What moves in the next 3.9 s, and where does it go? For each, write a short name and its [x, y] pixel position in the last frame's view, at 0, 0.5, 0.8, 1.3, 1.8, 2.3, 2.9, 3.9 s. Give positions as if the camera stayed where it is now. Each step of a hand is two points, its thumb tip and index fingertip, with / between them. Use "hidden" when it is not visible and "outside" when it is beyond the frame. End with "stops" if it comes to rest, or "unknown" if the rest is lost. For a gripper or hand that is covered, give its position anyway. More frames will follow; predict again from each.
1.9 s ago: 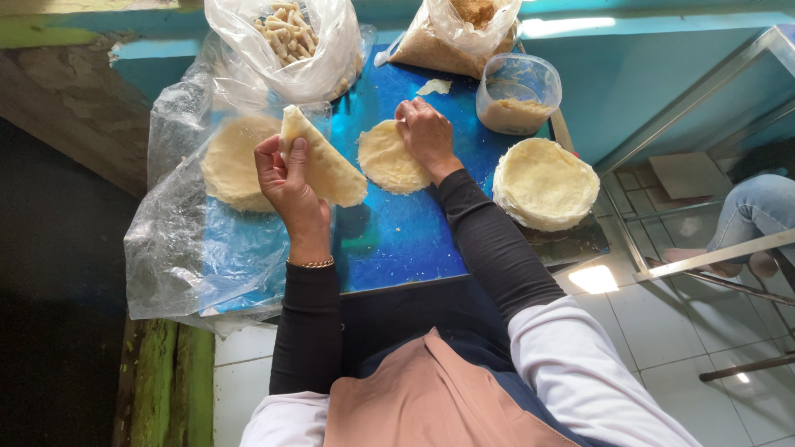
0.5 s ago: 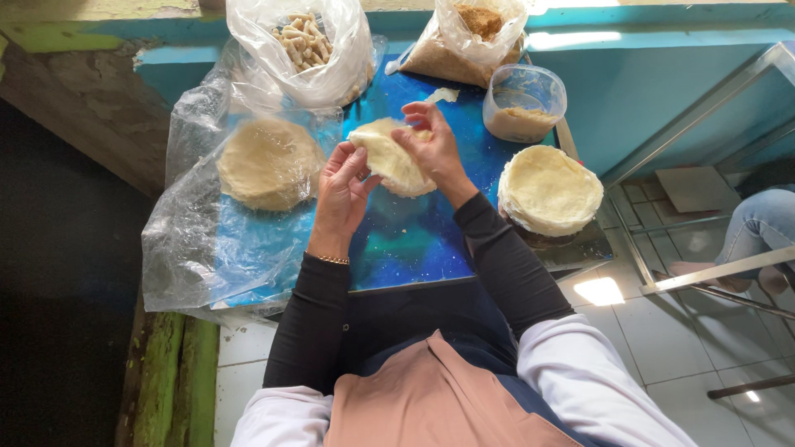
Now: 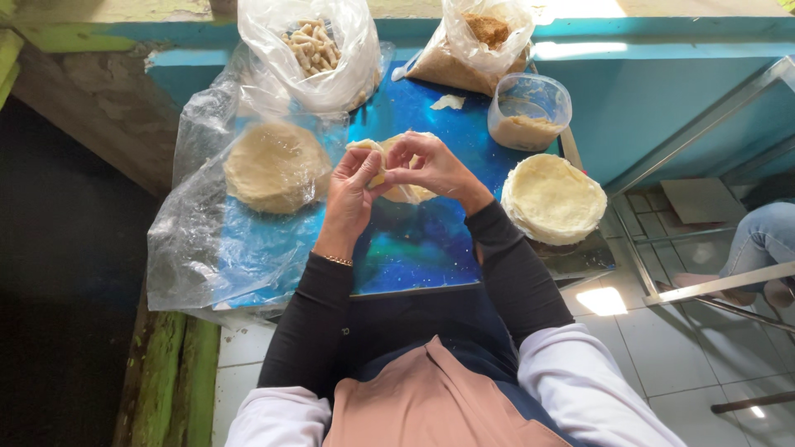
bunch of thin round pastry wrappers: [379, 165] [395, 168] [395, 167] [397, 161] [385, 169] [404, 159] stops
left hand: [372, 155]/[372, 155] [385, 147]/[382, 147] [383, 147]/[382, 146] [384, 147]/[380, 147] [371, 151]/[369, 143] [356, 131]/[389, 130] [357, 131]/[380, 130] [379, 142]/[380, 144]
right hand: [389, 175]/[393, 165] [403, 150]/[396, 154] [397, 157]/[400, 155] [409, 148]/[407, 147] [408, 135]/[408, 129] [432, 118]/[427, 120] [435, 121]/[434, 113] [400, 150]/[405, 144]

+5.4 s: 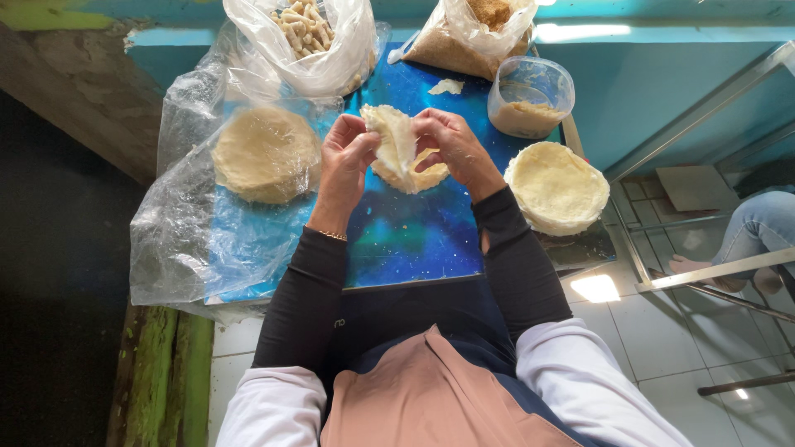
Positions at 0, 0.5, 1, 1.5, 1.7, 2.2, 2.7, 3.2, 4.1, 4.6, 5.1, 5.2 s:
bunch of thin round pastry wrappers: [391, 143] [400, 155] [395, 143] [357, 134] [334, 129] [305, 126] [297, 128] [298, 128] [321, 130] [374, 162] [412, 150] [408, 153]
single thin round pastry wrapper: hidden hidden [417, 134] [422, 128] [419, 126] [420, 103] [402, 149] [403, 149] [408, 162] [408, 162] hidden hidden
left hand: [375, 135]/[365, 131] [387, 133]/[394, 126] [394, 135]/[392, 127] [327, 110]/[327, 104] [287, 108]/[292, 98] [269, 108]/[274, 97] [268, 106]/[269, 94] [269, 105]/[272, 94] [303, 110]/[303, 95] [369, 136]/[376, 122] [380, 143]/[387, 138] [386, 143]/[387, 138]
right hand: [420, 116]/[410, 130] [401, 122]/[404, 125] [398, 118]/[401, 124] [434, 99]/[443, 102] [449, 92]/[448, 99] [414, 112]/[418, 113] [388, 149]/[393, 147] [381, 169]/[383, 158] [406, 173]/[403, 167] [411, 121]/[387, 125] [419, 114]/[422, 106] [410, 117]/[421, 105]

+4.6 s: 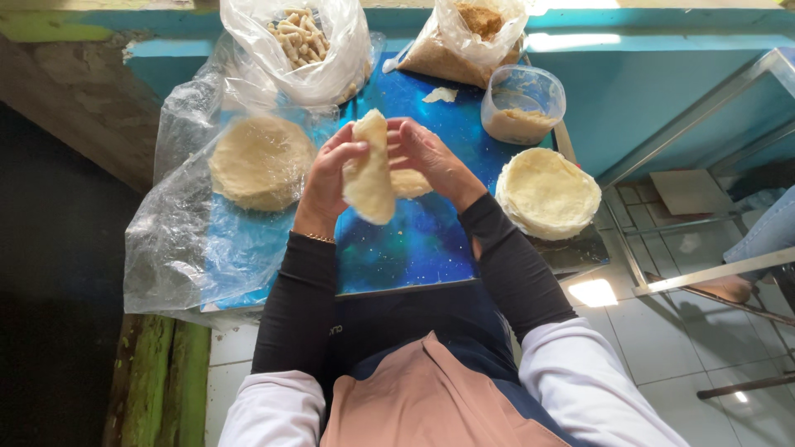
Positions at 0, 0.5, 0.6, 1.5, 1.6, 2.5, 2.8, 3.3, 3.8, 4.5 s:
bunch of thin round pastry wrappers: [369, 169] [406, 157] [403, 160] [403, 172] [406, 174] [393, 151] [388, 147] [379, 147] [391, 151] [392, 159]
left hand: [364, 144]/[371, 129] [375, 150]/[381, 145] [381, 150]/[382, 145] [383, 147]/[389, 150] [384, 146]/[390, 150] [394, 155]/[388, 152] [374, 144]/[366, 139] [372, 137]/[367, 136] [381, 144]/[377, 140] [380, 139]/[381, 139]
right hand: [405, 129]/[382, 133] [413, 122]/[416, 114] [405, 124]/[415, 113] [405, 143]/[402, 147] [398, 153]/[402, 149] [390, 144]/[401, 144] [401, 136]/[414, 135] [400, 127]/[393, 123] [408, 119]/[416, 121] [381, 137]/[404, 128]

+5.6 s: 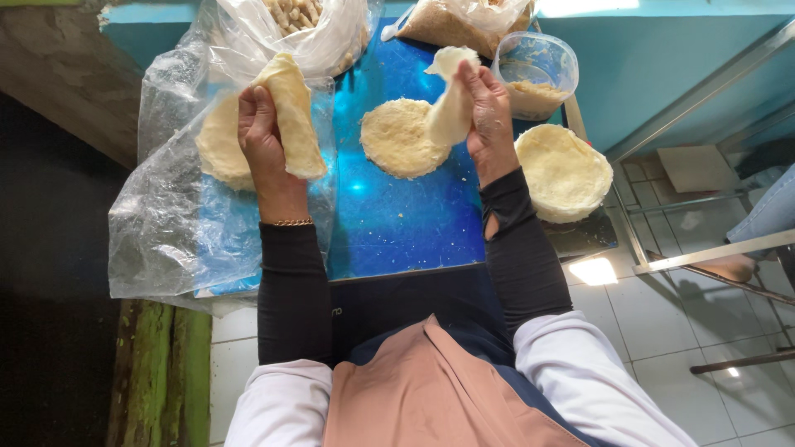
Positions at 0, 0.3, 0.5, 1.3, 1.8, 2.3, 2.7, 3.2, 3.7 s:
bunch of thin round pastry wrappers: [292, 115] [298, 118] [297, 119] [301, 121] [301, 121] [395, 135] [387, 135] [390, 145] [391, 145]
single thin round pastry wrapper: [451, 99] [447, 68] [398, 136] [407, 145] stops
left hand: [254, 93]/[267, 86] [260, 90]/[270, 88] [259, 91]/[271, 88] [262, 89]/[273, 89] [264, 89]/[273, 88] [366, 109]/[371, 98] [370, 116]/[374, 99] [378, 120]/[376, 114] [380, 121]/[373, 112]
right hand: [469, 65]/[465, 68] [446, 68]/[437, 72] [389, 133]/[393, 127] [396, 172]/[401, 152] [416, 160]/[416, 155] [410, 114]/[414, 101] [389, 127]/[399, 112] [387, 136]/[398, 117] [399, 122]/[401, 119]

